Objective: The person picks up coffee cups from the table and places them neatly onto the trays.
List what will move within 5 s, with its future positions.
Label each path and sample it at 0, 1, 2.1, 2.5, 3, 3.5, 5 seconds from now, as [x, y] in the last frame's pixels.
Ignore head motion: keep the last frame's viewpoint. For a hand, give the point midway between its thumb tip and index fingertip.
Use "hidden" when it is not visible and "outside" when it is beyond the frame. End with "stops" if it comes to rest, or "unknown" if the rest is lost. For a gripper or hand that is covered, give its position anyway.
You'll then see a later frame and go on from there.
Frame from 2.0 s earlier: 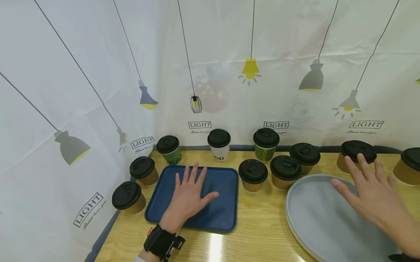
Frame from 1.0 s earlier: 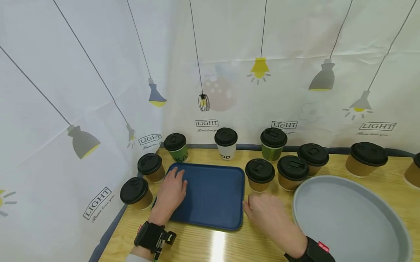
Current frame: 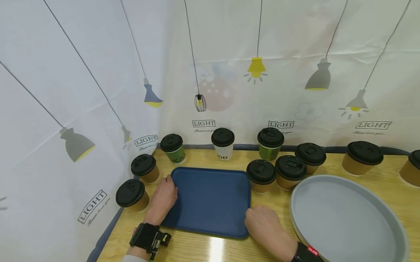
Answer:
blue rectangular tray: [207, 202] [207, 204] [207, 205] [209, 205] [212, 207] stops
brown paper cup with black lid: [261, 175] [261, 175] [267, 175] [260, 167] [247, 169] [243, 172] [270, 182]
left hand: [175, 179] [170, 185] [169, 187] [171, 185] [174, 185] stops
right hand: [250, 217] [271, 189] [265, 174] [259, 166] [247, 168] [243, 172] [260, 208]

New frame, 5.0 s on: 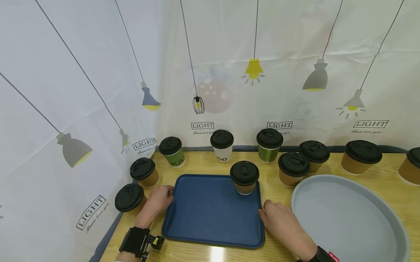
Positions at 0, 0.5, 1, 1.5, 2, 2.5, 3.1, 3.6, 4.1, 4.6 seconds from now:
blue rectangular tray: [215, 210] [219, 211] [230, 216] [241, 219] stops
round gray tray: [350, 221] [350, 221] [365, 223] [379, 225] stops
left hand: [176, 189] [179, 190] [186, 194] [194, 198] [195, 198] [193, 198] [194, 197] [199, 170] [216, 148] [217, 142]
right hand: [261, 209] [264, 209] [276, 213] [285, 214] [286, 213] [285, 213] stops

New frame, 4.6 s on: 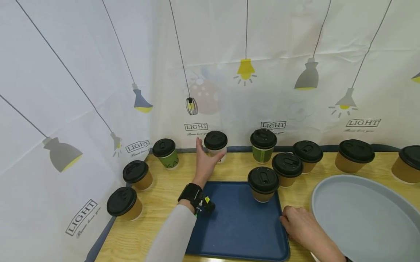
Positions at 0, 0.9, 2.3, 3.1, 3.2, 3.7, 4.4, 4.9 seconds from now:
white paper cup with black lid: [216, 146] [216, 146] [232, 182] stops
left hand: [212, 143] [218, 143] [234, 178] [236, 181] [234, 180] [200, 163] [171, 159] [168, 153]

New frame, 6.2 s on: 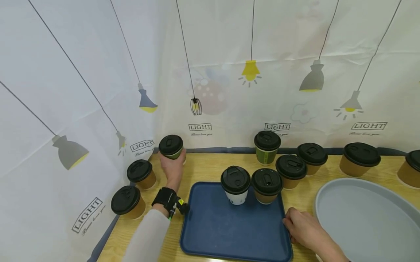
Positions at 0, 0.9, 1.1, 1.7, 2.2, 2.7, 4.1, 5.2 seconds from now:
green paper cup with black lid: [172, 149] [189, 168] [192, 172] [202, 183] [204, 185] [206, 185] [202, 172] [202, 172]
left hand: [177, 146] [194, 164] [198, 170] [207, 181] [210, 183] [210, 182] [190, 181] [126, 194]

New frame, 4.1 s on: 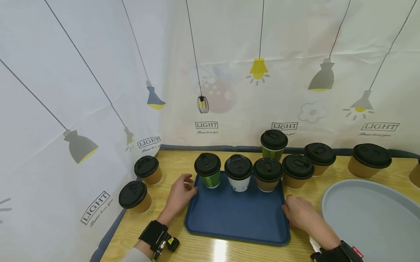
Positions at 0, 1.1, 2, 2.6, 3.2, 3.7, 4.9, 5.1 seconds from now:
brown paper cup with black lid: [135, 196] [135, 196] [135, 196] [140, 191] [180, 188] [224, 194] [266, 212] [266, 212]
left hand: [195, 178] [133, 189] [140, 190] [146, 185] [187, 184] [228, 190] [267, 206] [267, 207]

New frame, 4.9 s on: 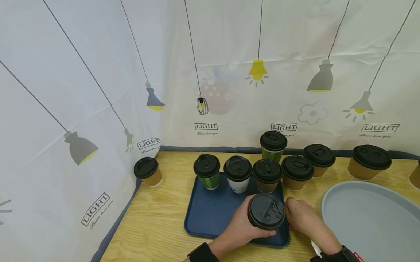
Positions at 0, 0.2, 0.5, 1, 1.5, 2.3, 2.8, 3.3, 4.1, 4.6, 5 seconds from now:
brown paper cup with black lid: [148, 171] [148, 171] [148, 171] [148, 171] [148, 171] [148, 171] [148, 171] [149, 170] [151, 169] [158, 173] [174, 183]
left hand: [267, 208] [266, 208] [263, 206] [230, 196] [187, 183] [150, 169] [151, 168] [153, 167] [155, 167] [165, 170] [181, 181]

